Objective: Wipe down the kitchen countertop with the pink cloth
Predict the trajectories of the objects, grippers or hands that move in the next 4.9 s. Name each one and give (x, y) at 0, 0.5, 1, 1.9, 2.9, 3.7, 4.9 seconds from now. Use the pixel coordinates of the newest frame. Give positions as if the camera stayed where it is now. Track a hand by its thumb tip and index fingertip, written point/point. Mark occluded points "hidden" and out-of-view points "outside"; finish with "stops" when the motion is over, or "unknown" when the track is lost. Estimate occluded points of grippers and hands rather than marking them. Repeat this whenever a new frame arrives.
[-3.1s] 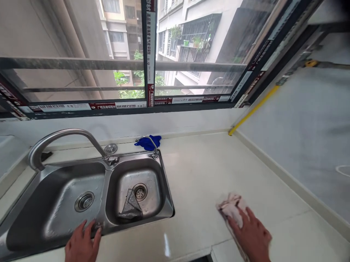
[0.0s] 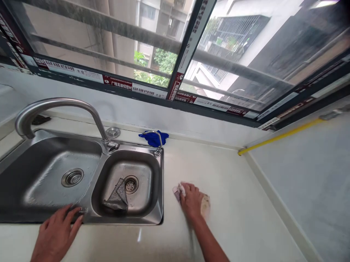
pink cloth: (191, 199) (201, 197) (197, 196) (203, 192) (194, 205) (190, 207) (187, 160)
right hand: (184, 194)/(182, 184) (219, 197)/(213, 184) (189, 191)/(186, 185) (195, 182)/(194, 178) (184, 198)/(183, 192) (178, 207)/(178, 193) (176, 154)/(183, 149)

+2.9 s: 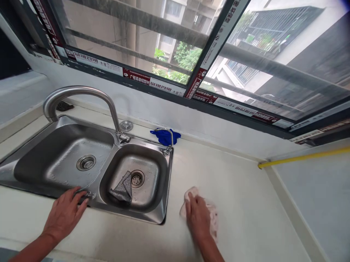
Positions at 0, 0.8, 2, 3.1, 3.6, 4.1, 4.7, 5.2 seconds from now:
pink cloth: (199, 212) (194, 213) (197, 163) (200, 208) (204, 218) (204, 189) (220, 188) (235, 257)
right hand: (188, 202)/(189, 195) (181, 210)/(183, 195) (186, 155)/(194, 151) (191, 202)/(191, 192) (197, 207)/(194, 197) (191, 181)/(197, 174) (210, 179)/(216, 173) (224, 242)/(234, 238)

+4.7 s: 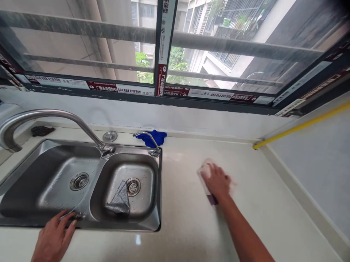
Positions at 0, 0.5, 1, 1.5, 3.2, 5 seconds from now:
pink cloth: (215, 180) (240, 251) outside outside (56, 235) (48, 179)
left hand: (73, 223)/(75, 215) (76, 222)/(76, 213) (60, 247)/(64, 230) outside (61, 226)/(59, 224) (44, 166)/(51, 163)
right hand: (204, 173)/(210, 165) (226, 237)/(237, 230) outside outside unknown

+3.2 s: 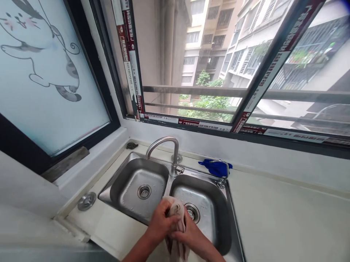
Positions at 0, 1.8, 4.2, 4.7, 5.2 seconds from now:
pink cloth: (176, 222) (151, 178) (149, 180) stops
left hand: (180, 216)/(175, 215) (151, 168)/(151, 167) unknown

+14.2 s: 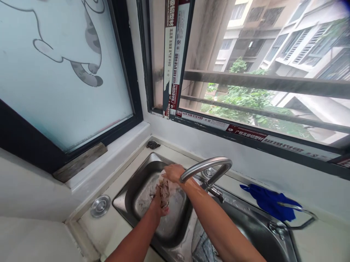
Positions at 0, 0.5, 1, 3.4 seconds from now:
pink cloth: hidden (179, 180) (173, 191) (166, 196)

